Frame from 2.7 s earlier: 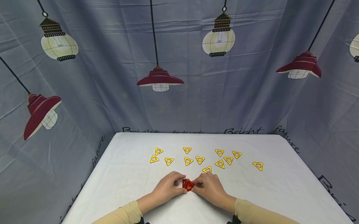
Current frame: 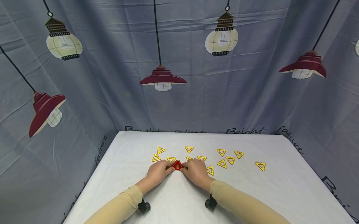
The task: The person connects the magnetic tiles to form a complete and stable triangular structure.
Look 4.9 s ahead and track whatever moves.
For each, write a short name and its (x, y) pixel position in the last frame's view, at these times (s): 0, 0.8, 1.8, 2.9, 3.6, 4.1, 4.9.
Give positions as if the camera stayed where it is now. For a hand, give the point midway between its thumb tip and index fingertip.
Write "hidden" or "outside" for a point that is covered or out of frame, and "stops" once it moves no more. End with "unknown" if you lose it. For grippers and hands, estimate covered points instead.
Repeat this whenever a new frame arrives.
yellow triangular magnetic tile: (171, 159) (171, 159) (171, 159) (171, 160) (167, 164) (163, 177) (189, 190)
left hand: (178, 168) (176, 167) (169, 168) (170, 166) (167, 170) (163, 183) (189, 195)
right hand: (185, 169) (189, 169) (215, 178) stops

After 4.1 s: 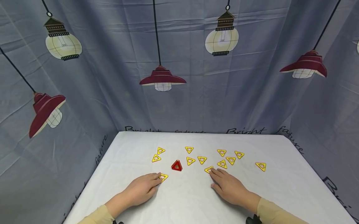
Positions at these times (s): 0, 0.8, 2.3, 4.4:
yellow triangular magnetic tile: (163, 177) (189, 190) (193, 189) (193, 189)
yellow triangular tile with red back: (209, 170) (209, 170) (210, 177) (213, 192)
left hand: (163, 183) (189, 195) (196, 188) (196, 188)
right hand: (214, 180) (214, 179) (216, 185) (214, 194)

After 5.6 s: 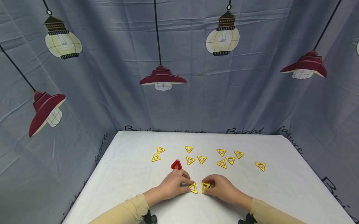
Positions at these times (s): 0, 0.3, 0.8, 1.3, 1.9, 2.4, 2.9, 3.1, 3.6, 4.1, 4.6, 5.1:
left hand: (196, 187) (196, 187) (196, 187) (197, 187) (200, 186) (200, 187) (197, 181) (190, 172) (169, 158) (159, 156) stops

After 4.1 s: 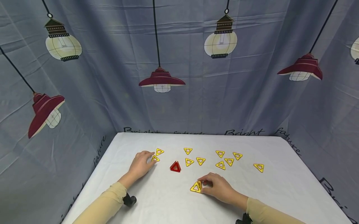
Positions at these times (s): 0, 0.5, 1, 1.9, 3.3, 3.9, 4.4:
yellow triangular magnetic tile: (155, 159) (155, 159) (155, 159) (162, 179) (178, 188) (179, 186) (178, 184)
left hand: (158, 158) (158, 159) (157, 160) (165, 179) (183, 188) (184, 186) (183, 184)

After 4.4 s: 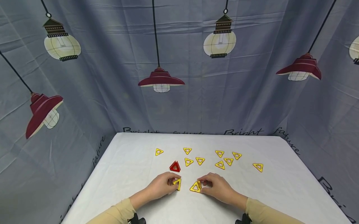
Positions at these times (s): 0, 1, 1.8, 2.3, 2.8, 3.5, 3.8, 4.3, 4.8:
yellow triangular magnetic tile: (178, 184) (186, 182) (190, 182) (192, 181) (192, 182) (192, 182) (192, 182) (193, 182) (196, 183)
left hand: (183, 184) (190, 183) (193, 184) stops

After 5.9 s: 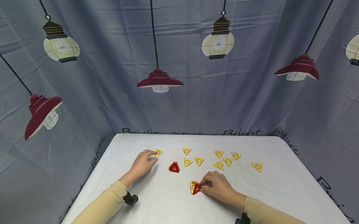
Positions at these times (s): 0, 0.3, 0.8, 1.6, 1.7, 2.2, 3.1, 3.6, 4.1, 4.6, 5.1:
yellow triangular magnetic tile: (158, 152) (158, 152) (158, 152) (156, 161) (156, 163) (163, 177) (178, 188) (178, 188) (179, 188) (179, 187) (177, 184)
left hand: (161, 156) (159, 155) (163, 159) (159, 168) (159, 171) (164, 183) (181, 191) (184, 189) (184, 188) (184, 188) (182, 184)

